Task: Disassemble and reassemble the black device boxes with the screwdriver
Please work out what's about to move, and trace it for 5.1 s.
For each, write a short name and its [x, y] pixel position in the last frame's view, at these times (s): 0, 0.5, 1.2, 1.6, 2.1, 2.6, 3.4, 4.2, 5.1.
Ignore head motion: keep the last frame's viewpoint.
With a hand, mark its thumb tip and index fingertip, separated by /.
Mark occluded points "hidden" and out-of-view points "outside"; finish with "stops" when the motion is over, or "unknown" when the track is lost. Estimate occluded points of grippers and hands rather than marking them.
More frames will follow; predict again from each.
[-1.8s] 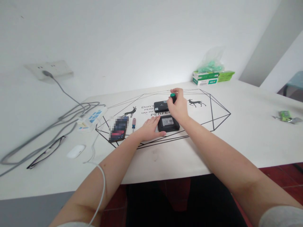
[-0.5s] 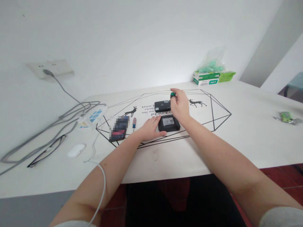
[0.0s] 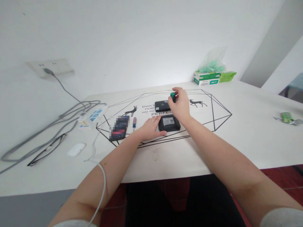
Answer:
green and black screwdriver: [173, 100] [174, 101] [175, 98] [169, 101] [172, 101] [179, 101] hidden [186, 112] [186, 112]
small red and blue screwdriver: [134, 124] [134, 124] [134, 124] [134, 124] [134, 124] [138, 119] [144, 110] [153, 108] [148, 114]
left hand: [167, 132]/[160, 116] [167, 133]/[160, 116] [167, 131]/[160, 115] [163, 123]/[162, 124] [156, 118]/[154, 122] [138, 119]/[134, 118] [143, 105]/[137, 102] [154, 108]/[148, 98] [150, 111]/[144, 107]
right hand: [171, 98]/[171, 91] [172, 98]/[173, 91] [174, 95]/[176, 89] [169, 96]/[172, 91] [172, 95]/[175, 90] [176, 96]/[176, 92] [169, 110]/[172, 109] [165, 135]/[165, 118] [169, 138]/[162, 118]

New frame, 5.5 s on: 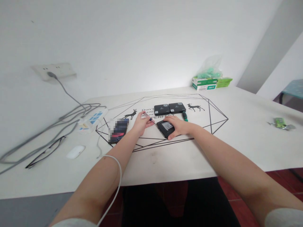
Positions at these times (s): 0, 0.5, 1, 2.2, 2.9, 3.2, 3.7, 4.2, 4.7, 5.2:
small red and blue screwdriver: [149, 118] [148, 121] hidden [139, 124] stops
black box cover with label and inner metal plate: [166, 127] [166, 127] [166, 125] [174, 118] [169, 136] [170, 139] stops
black device box shell: [165, 133] [165, 133] [165, 130] [169, 130] [163, 125] [164, 125] [165, 125] [166, 126] [165, 127] [165, 124]
green circuit board: hidden hidden hidden [164, 125] [164, 125] [164, 125] [163, 123] [164, 125] [163, 122] [165, 117]
left hand: [152, 116]/[146, 112] [149, 118]/[148, 113] [149, 126]/[145, 116] [167, 135]/[159, 119] [164, 134]/[160, 120] [163, 134]/[159, 118] [161, 128]/[157, 116] [160, 128]/[159, 115] [160, 126]/[160, 118] [158, 120]/[162, 119]
right hand: [167, 141]/[162, 122] [166, 139]/[161, 120] [162, 136]/[161, 122] [175, 107]/[168, 104] [177, 141]/[171, 129] [180, 146]/[172, 135] [165, 128]/[164, 124] [160, 124]/[158, 124] [158, 121]/[159, 121] [180, 106]/[184, 111]

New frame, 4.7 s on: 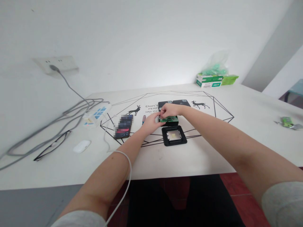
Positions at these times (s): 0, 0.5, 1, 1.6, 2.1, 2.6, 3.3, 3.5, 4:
green and black screwdriver: [191, 112] [191, 112] hidden hidden hidden [192, 110] [188, 115] [188, 114] [182, 107]
green circuit board: [169, 119] [174, 113] [186, 110] [192, 116] stops
left hand: [164, 122]/[164, 114] [163, 117]/[166, 115] [162, 118]/[162, 108] [164, 123]/[162, 120] [164, 122]/[162, 120] [164, 123]/[162, 120] [164, 123]/[163, 121] [165, 123]/[164, 121] [165, 145]/[167, 120]
right hand: [162, 117]/[163, 117] [185, 103]/[189, 107] [182, 109]/[182, 108] [186, 113]/[191, 112] [192, 109]/[193, 111] [194, 111]/[195, 109] [187, 120]/[188, 117] [187, 120]/[188, 116] [178, 107]/[180, 94]

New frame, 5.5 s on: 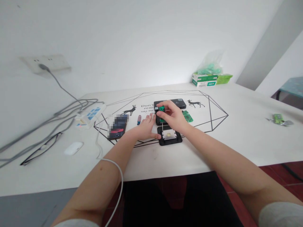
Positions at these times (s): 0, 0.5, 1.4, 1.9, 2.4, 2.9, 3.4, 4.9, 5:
green and black screwdriver: [162, 117] [163, 117] [162, 117] [164, 116] [164, 115] [163, 116] [166, 114] [170, 107] [170, 107]
left hand: [161, 137]/[155, 116] [162, 136]/[154, 118] [162, 136]/[155, 118] [162, 136]/[155, 118] [163, 136]/[155, 118] [162, 137]/[154, 119] [161, 137]/[154, 119] [159, 125]/[158, 127] [155, 120]/[155, 120]
right hand: [158, 112]/[156, 107] [166, 106]/[159, 108] [167, 109]/[158, 107] [163, 110]/[160, 105] [160, 111]/[164, 106] [170, 109]/[161, 106] [163, 112]/[165, 104] [168, 107]/[174, 96] [168, 107]/[173, 97]

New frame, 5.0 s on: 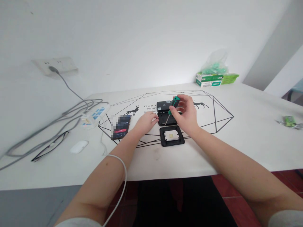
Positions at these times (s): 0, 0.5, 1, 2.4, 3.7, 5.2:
green and black screwdriver: [173, 108] [174, 110] [171, 114] [168, 122] stops
left hand: [158, 120]/[158, 121] [163, 132]/[158, 120] [163, 131]/[155, 119] [166, 139]/[157, 122] stops
right hand: [171, 108]/[176, 97] [171, 110]/[173, 100] [167, 114]/[169, 104] [160, 123]/[165, 114] [168, 115]/[164, 111] [164, 118]/[166, 111]

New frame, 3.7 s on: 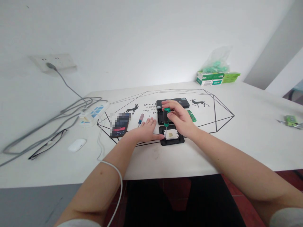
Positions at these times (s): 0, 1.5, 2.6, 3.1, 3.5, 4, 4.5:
green and black screwdriver: [167, 119] [167, 119] [167, 119] [168, 118] [168, 114] [175, 108] [178, 109]
left hand: [164, 137]/[156, 120] [164, 137]/[155, 120] [163, 137]/[157, 117] [164, 140]/[166, 139] [164, 136]/[164, 137] [150, 116]/[151, 113] [165, 138]/[161, 119]
right hand: [167, 113]/[163, 110] [163, 117]/[165, 109] [174, 111]/[163, 109] [167, 115]/[162, 107] [166, 113]/[164, 104] [173, 106]/[173, 98] [175, 106]/[174, 99]

